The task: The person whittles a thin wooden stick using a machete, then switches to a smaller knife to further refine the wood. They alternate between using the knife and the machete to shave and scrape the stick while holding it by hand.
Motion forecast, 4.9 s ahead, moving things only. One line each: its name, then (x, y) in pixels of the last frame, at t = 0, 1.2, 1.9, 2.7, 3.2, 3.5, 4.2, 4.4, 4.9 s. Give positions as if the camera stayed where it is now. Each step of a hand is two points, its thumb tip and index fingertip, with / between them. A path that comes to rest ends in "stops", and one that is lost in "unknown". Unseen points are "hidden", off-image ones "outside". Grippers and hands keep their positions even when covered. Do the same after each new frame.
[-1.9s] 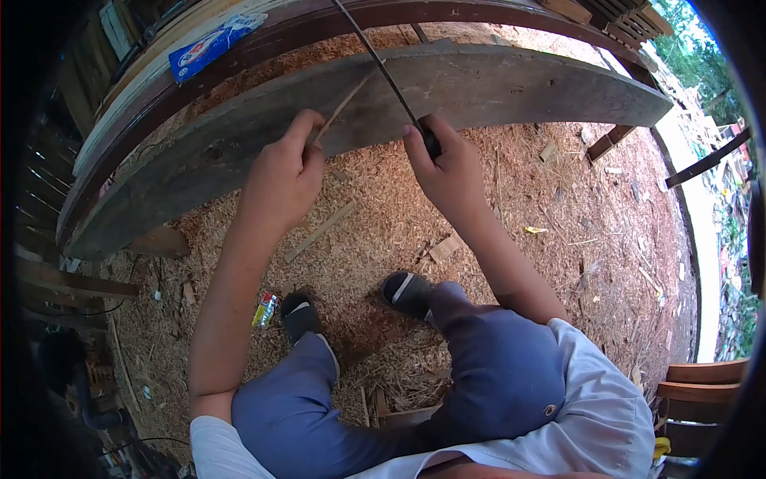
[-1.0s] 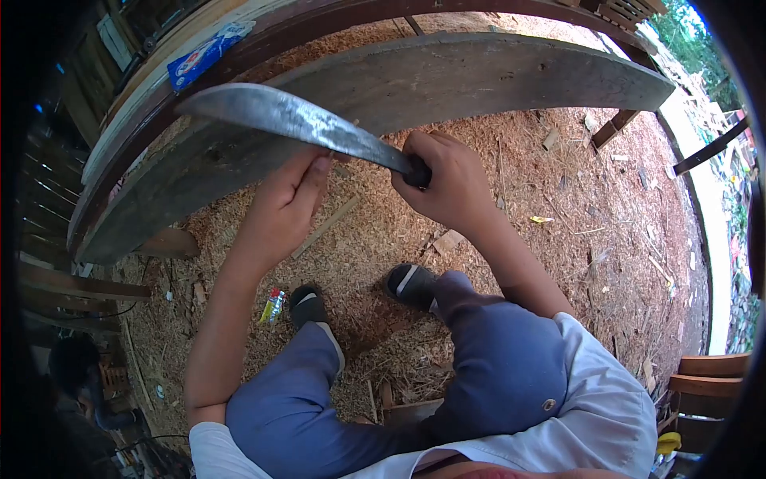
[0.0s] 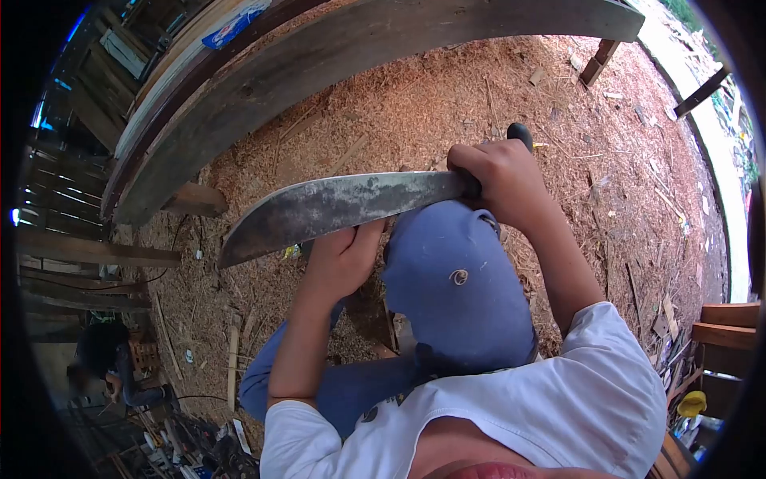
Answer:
machete with black handle: (383, 195) (384, 214) (416, 155) (397, 189) (394, 193) (398, 201) (416, 161) (403, 180) (395, 181)
thin wooden stick: hidden hidden (360, 196) hidden hidden hidden (377, 305) hidden hidden
left hand: (378, 213)/(384, 207) (365, 234)/(374, 241) (362, 199)/(382, 220) (392, 193)/(395, 181) (396, 199)/(397, 193) (396, 216)/(396, 216) (390, 177)/(404, 184) (393, 177)/(404, 181) (399, 188)/(407, 195)
right hand: (467, 182)/(462, 170) (460, 174)/(456, 168) (504, 168)/(496, 162) (473, 170)/(467, 163) (471, 170)/(465, 164) (472, 167)/(470, 160) (499, 169)/(495, 158) (481, 163)/(474, 158) (477, 166)/(473, 157)

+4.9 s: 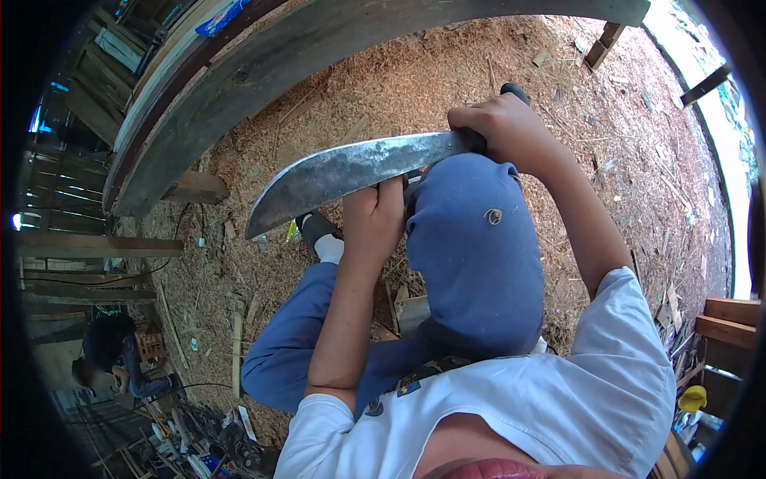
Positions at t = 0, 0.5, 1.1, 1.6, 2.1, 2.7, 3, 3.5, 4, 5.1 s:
machete with black handle: (389, 158) (399, 171) (414, 136) (387, 158) (388, 170) (459, 102) (400, 138) (366, 163) (370, 165) (385, 156)
thin wooden stick: hidden hidden (384, 283) hidden hidden hidden (357, 262) hidden hidden hidden
left hand: (392, 164)/(402, 172) (384, 190)/(385, 191) (383, 158)/(399, 169) (401, 165)/(408, 168) (391, 176)/(393, 162) (305, 219)/(318, 227) (361, 155)/(372, 163) (376, 163)/(383, 163) (382, 163)/(377, 142) (393, 159)/(397, 150)
right hand: (475, 142)/(471, 132) (476, 136)/(472, 130) (494, 148)/(494, 137) (471, 146)/(460, 136) (470, 143)/(470, 136) (504, 155)/(497, 142) (475, 145)/(476, 133) (450, 144)/(441, 134) (454, 145)/(447, 135) (473, 148)/(464, 138)

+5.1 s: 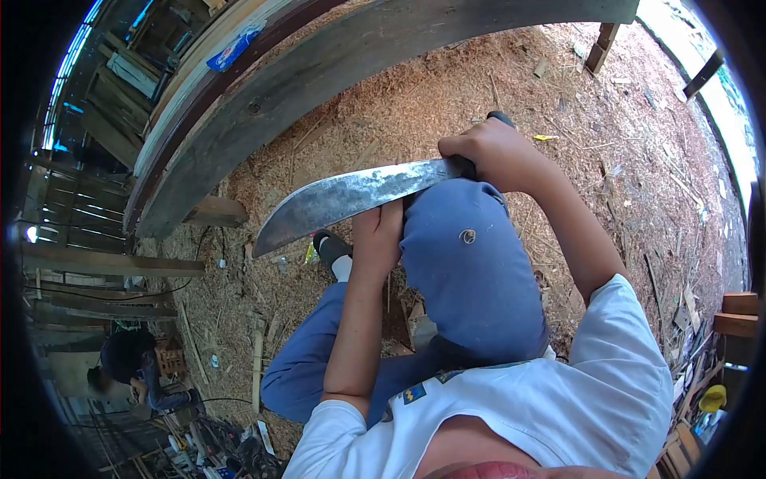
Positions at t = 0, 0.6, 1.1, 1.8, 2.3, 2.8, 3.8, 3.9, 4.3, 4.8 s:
machete with black handle: (385, 183) (383, 192) (409, 165) (363, 202) (366, 200) (373, 204) (390, 180) (389, 182) (388, 184) (446, 125)
left hand: (391, 185)/(397, 177) (393, 191)/(392, 176) (300, 231)/(317, 240) (367, 201)/(370, 184) (372, 201)/(376, 186) (375, 202)/(380, 189) (395, 184)/(404, 190) (395, 181)/(404, 187) (396, 187)/(403, 187) (327, 236)/(341, 249)
right hand: (467, 169)/(458, 161) (464, 170)/(459, 162) (485, 172)/(483, 163) (446, 177)/(436, 169) (447, 176)/(435, 168) (453, 174)/(449, 165) (468, 170)/(469, 159) (467, 167)/(462, 159) (467, 170)/(464, 161) (496, 175)/(499, 168)

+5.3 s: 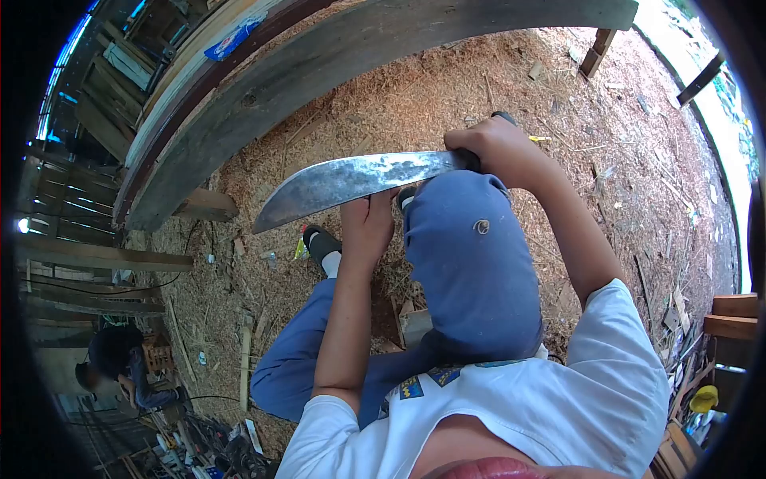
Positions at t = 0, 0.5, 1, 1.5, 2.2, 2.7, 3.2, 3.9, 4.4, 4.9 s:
machete with black handle: (389, 170) (381, 175) (391, 187) (442, 117) (249, 178) (162, 376) (240, 447) (251, 444) (266, 407) (286, 436)
thin wooden stick: hidden hidden hidden (298, 288) (202, 353) (195, 450) outside (266, 463) (285, 442) (285, 445)
left hand: (383, 174)/(394, 184) (386, 176)/(394, 171) (385, 197)/(387, 184) (261, 246)/(277, 255) (177, 337)/(174, 331) (180, 448)/(171, 448) outside (259, 465)/(259, 467) (286, 456)/(286, 458) (284, 455)/(285, 459)
right hand: (468, 166)/(466, 158) (463, 168)/(459, 159) (467, 160)/(465, 156) (493, 169)/(501, 165) (324, 201)/(344, 161) (212, 397)/(224, 369) (272, 449)/(283, 438) (268, 449)/(280, 445) (282, 412)/(296, 410) (298, 433)/(310, 430)

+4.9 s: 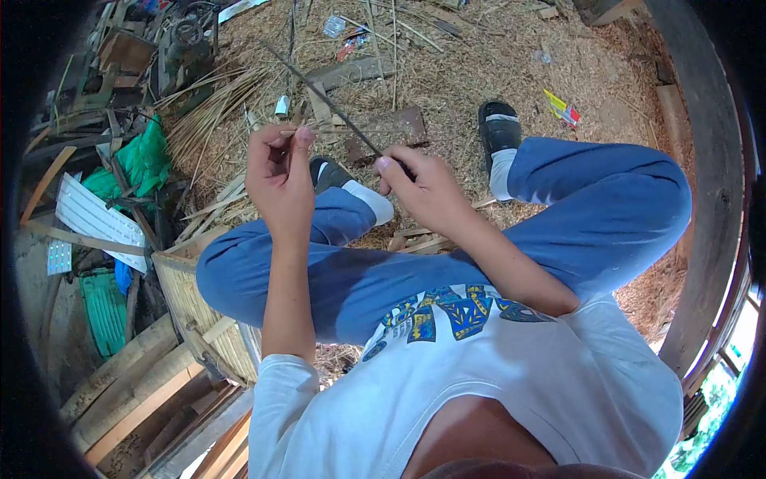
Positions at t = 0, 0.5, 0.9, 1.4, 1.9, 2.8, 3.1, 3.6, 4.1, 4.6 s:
machete with black handle: (349, 125) (356, 128) (369, 121) (357, 134) (345, 138) (353, 135) (361, 137) (360, 132) (386, 137) (400, 131)
thin wooden stick: (335, 132) (344, 135) (351, 131) (338, 137) (377, 141) (341, 140) (344, 140) (351, 143) (365, 142) (337, 107)
left hand: (304, 131)/(295, 133) (310, 134)/(297, 126) (310, 130)/(307, 121) (317, 136)/(310, 118) (317, 145)/(313, 139) (317, 141)/(310, 146) (316, 143)/(308, 146) (335, 144)/(328, 149) (328, 136)/(321, 141) (291, 100)/(291, 99)
right hand: (379, 164)/(381, 175) (391, 170)/(380, 141) (399, 169)/(385, 130) (394, 184)/(375, 140) (387, 194)/(365, 147) (396, 182)/(374, 150) (397, 179)/(376, 146) (404, 176)/(382, 139) (407, 165)/(394, 137) (410, 157)/(407, 125)

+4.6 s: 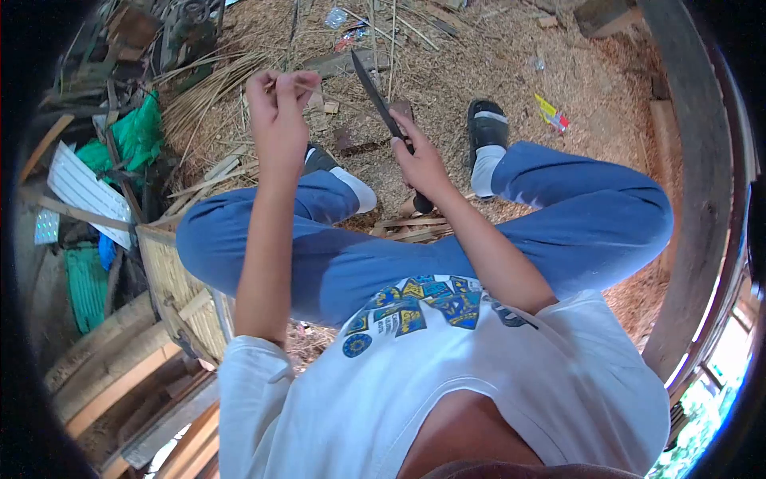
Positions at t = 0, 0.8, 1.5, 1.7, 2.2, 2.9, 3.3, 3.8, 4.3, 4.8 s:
machete with black handle: (388, 117) (379, 91) (346, 77) (359, 86) (373, 108) (412, 140) (398, 121) (415, 132) (412, 114) (416, 115)
thin wooden stick: (329, 85) (314, 53) (294, 48) (311, 60) (303, 73) (313, 87) (311, 87) (309, 86) (307, 96) (299, 109)
left hand: (287, 75)/(287, 74) (289, 51)/(290, 48) (292, 48)/(289, 47) (299, 54)/(299, 46) (273, 50)/(280, 46) (253, 59)/(266, 50) (272, 67)/(279, 60) (273, 71)/(276, 69) (265, 85)/(270, 85) (259, 104)/(262, 103)
right hand: (395, 143)/(395, 113) (384, 117)/(385, 110) (358, 112)/(357, 108) (368, 124)/(368, 128) (380, 139)/(388, 144) (411, 162)/(422, 168) (398, 148)/(412, 160) (418, 159)/(432, 164) (418, 155)/(427, 160) (418, 155)/(427, 159)

